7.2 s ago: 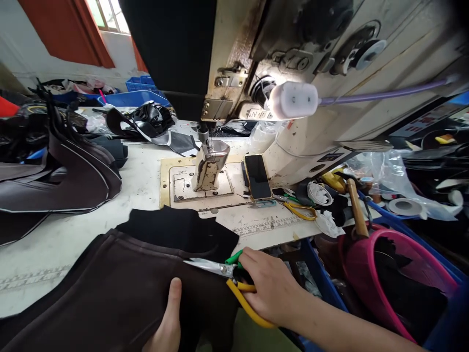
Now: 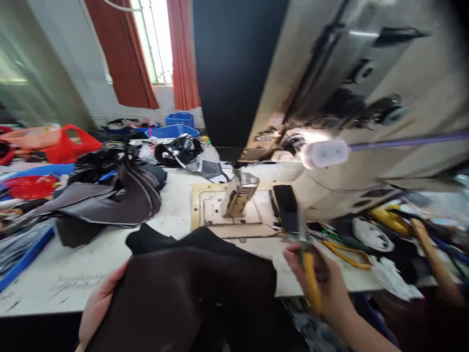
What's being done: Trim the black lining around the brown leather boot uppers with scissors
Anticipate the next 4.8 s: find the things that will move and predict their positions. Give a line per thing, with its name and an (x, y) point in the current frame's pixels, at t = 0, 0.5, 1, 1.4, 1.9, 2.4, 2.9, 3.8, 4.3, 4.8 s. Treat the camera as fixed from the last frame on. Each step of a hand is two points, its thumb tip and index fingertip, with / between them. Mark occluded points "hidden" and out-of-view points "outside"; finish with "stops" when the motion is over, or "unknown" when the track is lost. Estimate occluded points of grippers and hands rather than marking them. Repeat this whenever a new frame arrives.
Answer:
scissors with yellow and green handles: (306, 256) (251, 297) outside outside outside outside outside outside outside outside
brown leather boot upper with black lining: hidden (175, 252) (180, 252) (179, 254) (179, 252) (177, 251) (179, 249) (186, 248) stops
right hand: (282, 254)/(287, 253) (236, 312)/(234, 297) outside outside outside outside (227, 350)/outside outside (227, 350)/outside (227, 351)/outside

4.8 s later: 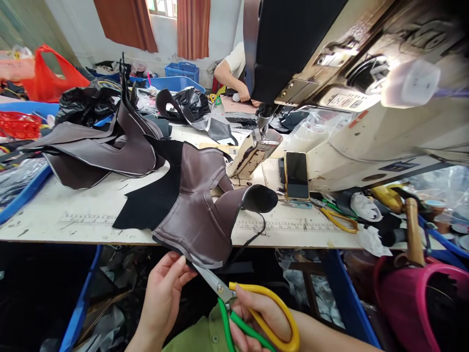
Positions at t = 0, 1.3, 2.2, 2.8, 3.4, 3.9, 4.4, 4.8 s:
scissors with yellow and green handles: (226, 294) (237, 292) (233, 283) (301, 304) (255, 248) (258, 256) (256, 250) (247, 254)
brown leather boot upper with black lining: (195, 199) (196, 202) (199, 205) (204, 205) (202, 210) (202, 209) stops
left hand: (186, 255)/(184, 255) (190, 255)/(188, 255) (192, 257)/(190, 256) (206, 254)/(201, 251) (201, 261)/(198, 257) (207, 260)/(204, 257) (211, 259)/(208, 257) (200, 258)/(197, 257)
right hand: (231, 280)/(239, 345) (242, 274)/(255, 346) (238, 268)/(251, 329) (285, 298)/(294, 297) (282, 249)/(274, 247) (291, 257)/(279, 253) (282, 257)/(273, 250) (276, 255)/(265, 252)

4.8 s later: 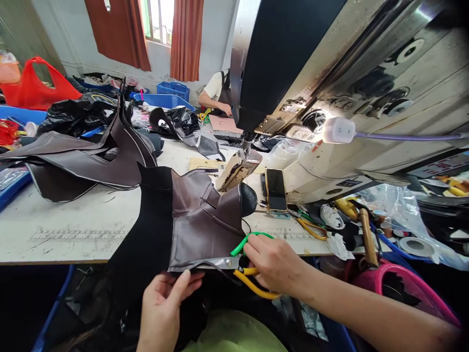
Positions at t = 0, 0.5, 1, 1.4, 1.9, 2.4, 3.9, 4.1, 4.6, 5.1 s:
scissors with yellow and green handles: (236, 263) (231, 259) (224, 259) (220, 262) (220, 261) (273, 206) (223, 191) (229, 210) (257, 289) (253, 278)
brown leather boot upper with black lining: (192, 217) (191, 216) (189, 214) (187, 215) (186, 215) (185, 222) (179, 215) (176, 219) (177, 221) (183, 222)
left hand: (192, 269)/(189, 269) (179, 262)/(178, 267) (182, 267)/(183, 268) (186, 272)/(187, 270) (188, 274)/(188, 270) (164, 273)/(166, 270) (177, 258)/(174, 247) (197, 238)/(203, 229) (217, 245)/(219, 245) (215, 247)/(220, 246)
right hand: (261, 263)/(252, 260) (252, 266)/(246, 262) (238, 261)/(235, 259) (232, 257)/(231, 259) (237, 253)/(235, 258) (252, 213)/(255, 201) (225, 206)/(230, 202) (236, 225)/(239, 221) (272, 284)/(268, 331) (256, 263)/(270, 312)

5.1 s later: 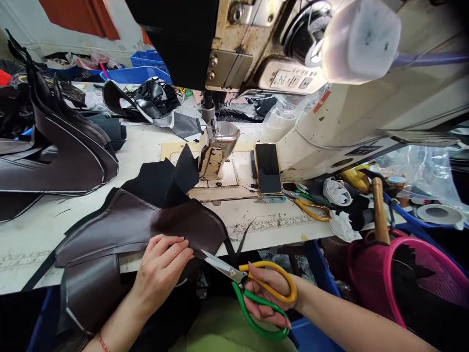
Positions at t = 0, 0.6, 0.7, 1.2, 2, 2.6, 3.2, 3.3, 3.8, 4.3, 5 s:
scissors with yellow and green handles: (239, 277) (237, 271) (236, 270) (223, 270) (211, 279) (202, 277) (194, 275) (193, 274) (190, 276) (162, 315) (166, 297)
brown leather boot upper with black lining: (143, 230) (146, 227) (146, 228) (143, 228) (141, 234) (141, 234) (140, 235) (139, 235) (136, 235) (136, 234) (124, 242)
left hand: (188, 252)/(194, 251) (186, 253)/(192, 252) (186, 254)/(192, 251) (177, 260)/(188, 260) (169, 274)/(179, 269) (166, 279)/(176, 278) (161, 283)/(170, 289) (160, 285)/(169, 291) (128, 280)/(133, 281) (134, 275)/(147, 265) (116, 293)/(121, 290)
right hand: (243, 258)/(256, 316) (245, 257)/(257, 305) (244, 256)/(256, 303) (234, 259)/(244, 306) (216, 272)/(226, 318) (207, 268)/(220, 315) (200, 267)/(214, 311) (198, 267)/(214, 309) (192, 274)/(209, 312) (149, 347)/outside (166, 298)/(196, 341)

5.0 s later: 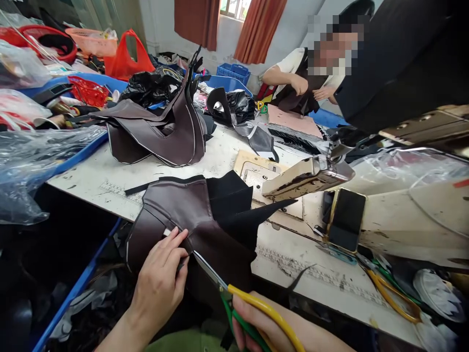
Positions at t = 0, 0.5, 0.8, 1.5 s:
scissors with yellow and green handles: (224, 289) (221, 288) (217, 286) (211, 279)
right hand: (231, 292)/(244, 351) (226, 287)/(235, 347) (223, 288)/(230, 348) (217, 282)/(223, 333)

